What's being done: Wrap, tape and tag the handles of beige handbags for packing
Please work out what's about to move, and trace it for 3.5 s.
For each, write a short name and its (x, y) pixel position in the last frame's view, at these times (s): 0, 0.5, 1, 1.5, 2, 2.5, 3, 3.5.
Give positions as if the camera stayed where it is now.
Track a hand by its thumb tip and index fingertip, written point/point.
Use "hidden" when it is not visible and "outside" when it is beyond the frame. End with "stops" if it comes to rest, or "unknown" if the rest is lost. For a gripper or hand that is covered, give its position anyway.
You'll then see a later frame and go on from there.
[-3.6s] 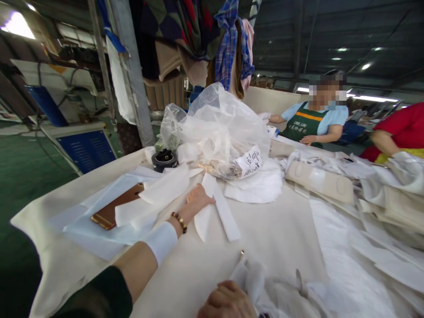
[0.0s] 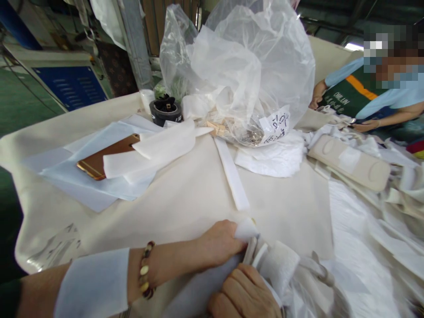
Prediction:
beige handbag: (278, 302) outside outside outside outside outside outside outside
white foam wrapping strip: (215, 276) (209, 293) (193, 305) (205, 281) (208, 277) (205, 254) (233, 244) (238, 264)

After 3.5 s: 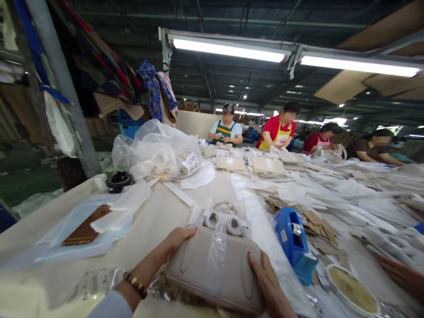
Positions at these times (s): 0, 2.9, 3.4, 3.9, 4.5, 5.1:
beige handbag: (217, 263) hidden (227, 232) (221, 227) (225, 238) (225, 238)
brown hang tag with string: hidden hidden (317, 210) (302, 197) (235, 202) (232, 205)
right hand: (251, 250)/(251, 248) (297, 202)/(298, 202) (320, 188)/(319, 192) (308, 178)/(311, 180) (229, 183)/(229, 187) (229, 182)/(228, 184)

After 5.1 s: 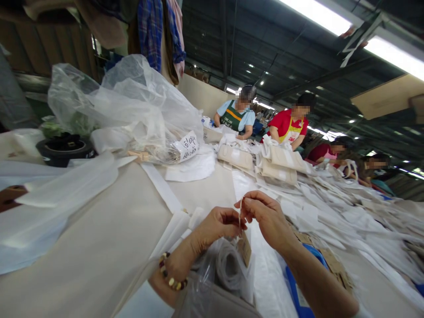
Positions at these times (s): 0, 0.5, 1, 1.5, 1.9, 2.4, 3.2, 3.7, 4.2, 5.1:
brown hang tag with string: (244, 248) (243, 247) (237, 255) (241, 255) (238, 257) (234, 255) (254, 237) (261, 246) (250, 223) (238, 207)
left hand: (241, 235)/(247, 227) (239, 232)/(244, 225) (235, 222)/(238, 219) (237, 213)/(232, 216) (234, 207)/(231, 217) (231, 206)/(228, 211) (225, 233)/(233, 231) (230, 225)/(232, 230) (234, 231)/(233, 234) (228, 208)/(226, 204)
right hand: (245, 201)/(243, 205) (244, 205)/(241, 205) (243, 246)/(243, 237) (239, 251)/(241, 241) (239, 255)/(238, 248) (221, 217)/(220, 215) (236, 226)/(236, 229) (234, 228)/(231, 228) (240, 217)/(238, 214) (240, 201)/(238, 206)

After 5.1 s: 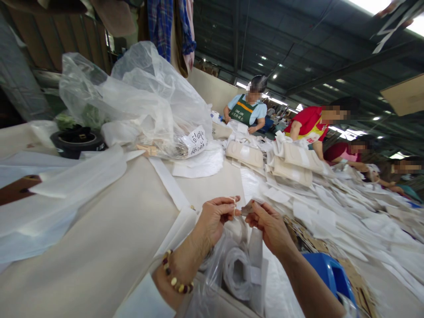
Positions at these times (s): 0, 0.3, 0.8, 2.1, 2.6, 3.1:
beige handbag: (222, 294) (222, 294) (222, 294) (226, 297) (225, 294) (220, 308)
brown hang tag with string: (248, 208) (246, 204) (244, 205) (263, 192) (261, 203) hidden
left hand: (238, 209)/(236, 204) (239, 203)/(237, 204) (241, 209)/(240, 207) (246, 224)/(248, 219) (240, 212)/(239, 201) (237, 200)/(237, 200)
right hand: (251, 202)/(248, 206) (242, 205)/(243, 213) (237, 210)/(243, 217) (260, 198)/(255, 203) (265, 208)/(263, 210) outside/(206, 305)

